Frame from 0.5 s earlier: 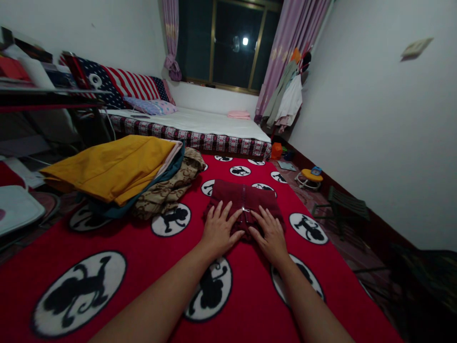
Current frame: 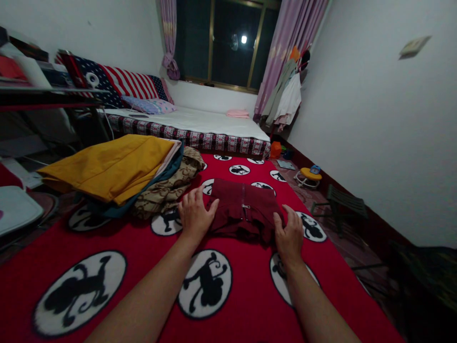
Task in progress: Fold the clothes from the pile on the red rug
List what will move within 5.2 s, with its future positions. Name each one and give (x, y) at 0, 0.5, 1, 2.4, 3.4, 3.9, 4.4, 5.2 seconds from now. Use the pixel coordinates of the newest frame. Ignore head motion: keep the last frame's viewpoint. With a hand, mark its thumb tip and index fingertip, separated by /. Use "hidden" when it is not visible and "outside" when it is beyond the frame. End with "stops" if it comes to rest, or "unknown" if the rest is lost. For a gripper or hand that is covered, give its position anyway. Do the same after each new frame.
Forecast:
maroon zip-up top: (243, 209) (245, 209) (231, 213) (274, 249) (258, 221) (257, 212) (260, 208) (251, 165)
left hand: (217, 199)/(204, 186) (221, 210)/(219, 196) (204, 189)/(199, 178) (249, 217)/(246, 211) (238, 201)/(221, 184) (254, 239)/(263, 219) (236, 217)/(244, 209) (248, 228)/(250, 215)
right hand: (276, 213)/(282, 205) (269, 216)/(285, 205) (249, 231)/(254, 223) (292, 255)/(289, 253) (283, 223)/(288, 212) (263, 215)/(266, 210) (266, 209)/(271, 213) (261, 161)/(266, 164)

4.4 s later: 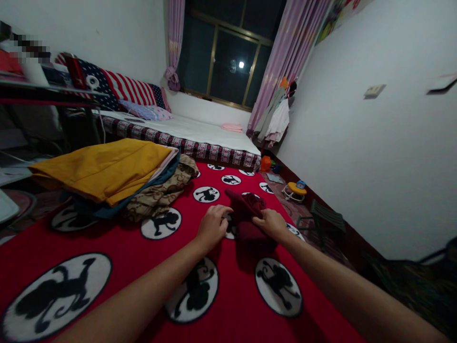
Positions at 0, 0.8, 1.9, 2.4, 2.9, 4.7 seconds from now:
maroon zip-up top: (248, 216) (242, 176) (249, 179) stops
left hand: (225, 223)/(233, 216) (236, 235)/(239, 223) (236, 234)/(239, 222) (223, 213)/(223, 202) (192, 228)/(199, 217) unknown
right hand: (254, 217)/(258, 222) (251, 173)/(256, 176) (234, 172)/(236, 169) (218, 197)/(220, 190) (187, 221)/(185, 212) (190, 216)/(189, 211)

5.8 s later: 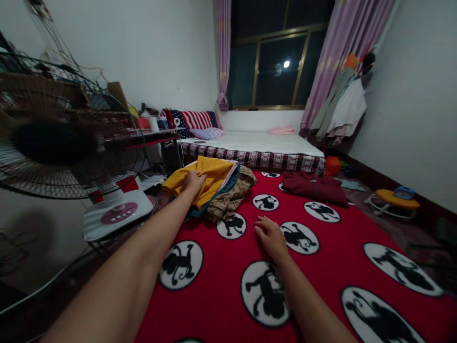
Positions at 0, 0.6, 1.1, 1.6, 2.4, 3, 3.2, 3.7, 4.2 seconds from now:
yellow long-sleeved shirt: (202, 177) (220, 245) (236, 247) (271, 241) (270, 247) (260, 238) (261, 238) (262, 247) (251, 248)
left hand: (208, 173)/(204, 173) (204, 232)/(204, 217) (235, 229)/(240, 211) (268, 232)/(264, 217) (256, 220)/(257, 219) (266, 211)/(259, 200) (266, 227)/(257, 204) (257, 211)/(253, 202) (225, 188)/(222, 189)
right hand: (255, 227)/(252, 223) (285, 225)/(279, 218) (260, 254)/(260, 244) unknown

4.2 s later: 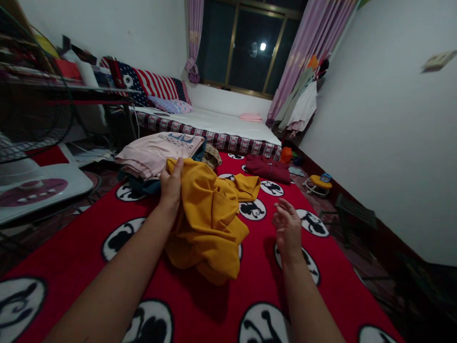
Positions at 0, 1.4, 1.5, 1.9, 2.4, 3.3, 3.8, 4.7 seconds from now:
yellow long-sleeved shirt: (209, 217) (220, 232) (225, 244) (236, 237) (235, 205) (248, 205) (227, 214) (235, 206)
left hand: (186, 161)/(183, 163) (233, 214)/(238, 216) (247, 228)/(253, 228) (230, 225)/(238, 197) (198, 169)/(198, 159) (222, 219)/(237, 217) (184, 220)/(192, 223) (190, 235)/(208, 240)
right hand: (274, 210)/(276, 200) (260, 207)/(262, 204) unknown

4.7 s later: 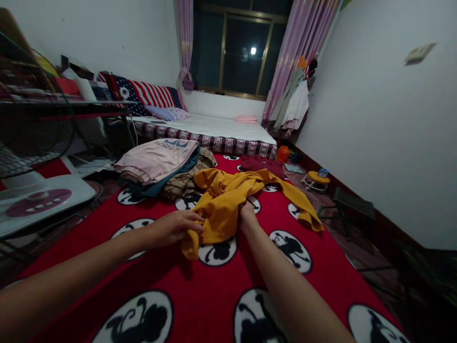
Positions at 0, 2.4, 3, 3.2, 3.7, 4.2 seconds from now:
yellow long-sleeved shirt: (228, 202) (234, 245) (237, 236) (237, 236) (241, 231) (231, 239)
left hand: (187, 231)/(204, 235) (214, 246)/(199, 255) (235, 198)/(236, 192) (235, 198)/(236, 192) (235, 198)/(237, 193) (219, 185)/(223, 178)
right hand: (232, 197)/(231, 194) (261, 214)/(261, 209) (263, 214)/(264, 210) (269, 192)/(269, 189) (272, 186)/(275, 183) (291, 250)/(293, 253)

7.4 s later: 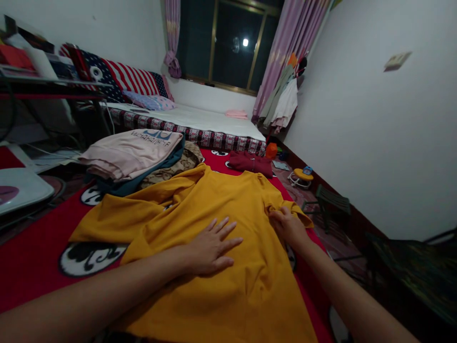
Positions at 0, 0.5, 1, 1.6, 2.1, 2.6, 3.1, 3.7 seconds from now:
left hand: (232, 266)/(242, 241) (222, 196)/(223, 188) (215, 181)/(206, 175) (224, 187)/(218, 178) (225, 213)/(226, 200) (196, 251)/(207, 226) (117, 299)/(141, 286) (157, 252)/(159, 253)
right hand: (275, 219)/(270, 213) (238, 204)/(240, 193) (239, 204)/(242, 196) (252, 202)/(257, 194) (250, 202)/(255, 194) (266, 249)/(262, 234) (278, 276)/(275, 255) (261, 241)/(258, 234)

